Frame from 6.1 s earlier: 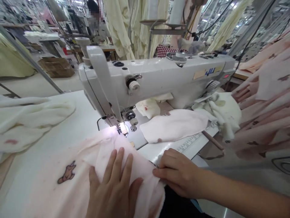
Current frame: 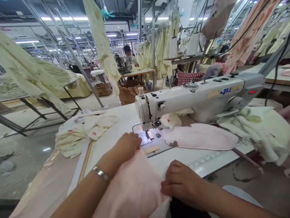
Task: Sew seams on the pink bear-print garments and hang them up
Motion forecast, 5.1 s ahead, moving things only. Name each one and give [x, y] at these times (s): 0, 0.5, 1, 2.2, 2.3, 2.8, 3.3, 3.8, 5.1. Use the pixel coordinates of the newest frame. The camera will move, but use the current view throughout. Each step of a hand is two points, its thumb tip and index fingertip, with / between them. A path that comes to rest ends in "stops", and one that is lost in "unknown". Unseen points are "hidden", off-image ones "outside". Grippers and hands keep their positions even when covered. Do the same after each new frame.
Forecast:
pink bear-print garment: [131, 188] [134, 170] [138, 170] [139, 162] [138, 161] [139, 163] [140, 161] [136, 159] [124, 140]
left hand: [134, 145]/[135, 149] [141, 142]/[139, 144] [144, 142]/[139, 144] [153, 152]/[149, 140] [152, 151]/[149, 140] [152, 151]/[150, 140] [152, 149]/[151, 139] [169, 169]/[163, 156] [149, 144]/[152, 146]
right hand: [168, 195]/[164, 198] [175, 186]/[170, 189] [182, 184]/[174, 189] [186, 186]/[180, 188] [186, 186]/[180, 188] [187, 186]/[178, 188] [183, 183]/[176, 185] [172, 160]/[168, 164] [154, 143]/[151, 143]

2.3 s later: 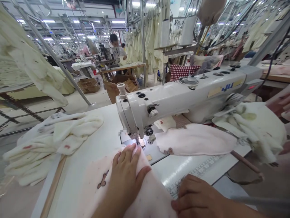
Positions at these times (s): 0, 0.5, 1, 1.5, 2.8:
pink bear-print garment: [125, 185] [126, 188] [128, 183] [119, 190] [107, 155]
left hand: [144, 164]/[140, 149] [144, 165]/[141, 149] [143, 162]/[142, 148] [166, 196]/[157, 177] [140, 156]/[143, 157]
right hand: outside outside outside/[175, 217] [169, 185]/[163, 192] [145, 153]/[142, 153]

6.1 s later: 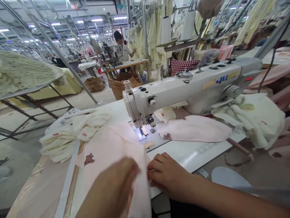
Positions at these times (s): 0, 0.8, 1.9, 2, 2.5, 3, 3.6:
pink bear-print garment: [111, 160] [121, 173] [125, 175] [125, 175] [120, 171] [112, 158] [118, 150]
left hand: [132, 168]/[134, 176] [137, 146]/[138, 143] [140, 145]/[142, 149] [140, 144]/[142, 149] [139, 143]/[142, 148] [144, 149]/[144, 138] [143, 165]/[145, 163]
right hand: [151, 181]/[146, 177] [157, 182]/[160, 187] [159, 182]/[156, 186] [159, 180]/[156, 184] [162, 177]/[154, 178] [155, 155]/[151, 160] [157, 153]/[153, 154]

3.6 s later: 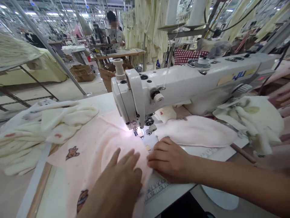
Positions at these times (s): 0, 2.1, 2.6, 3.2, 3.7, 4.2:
pink bear-print garment: [102, 160] [80, 173] [88, 165] [78, 166] [78, 156] [107, 172]
left hand: [135, 178]/[138, 175] [103, 197]/[112, 180] [140, 158]/[145, 155] [131, 147]/[137, 144] [131, 138]/[133, 135] [136, 176]/[144, 162]
right hand: [154, 163]/[149, 165] [151, 159]/[144, 154] [148, 139]/[149, 139] [142, 128]/[144, 125] unknown

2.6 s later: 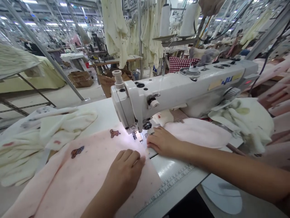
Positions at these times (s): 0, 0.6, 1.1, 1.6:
pink bear-print garment: [88, 173] [78, 173] [79, 163] [108, 178]
left hand: [140, 163]/[145, 160] [131, 153]/[137, 149] [130, 144]/[132, 141] [136, 181]/[144, 167]
right hand: [147, 143]/[148, 144] [141, 133]/[143, 130] unknown

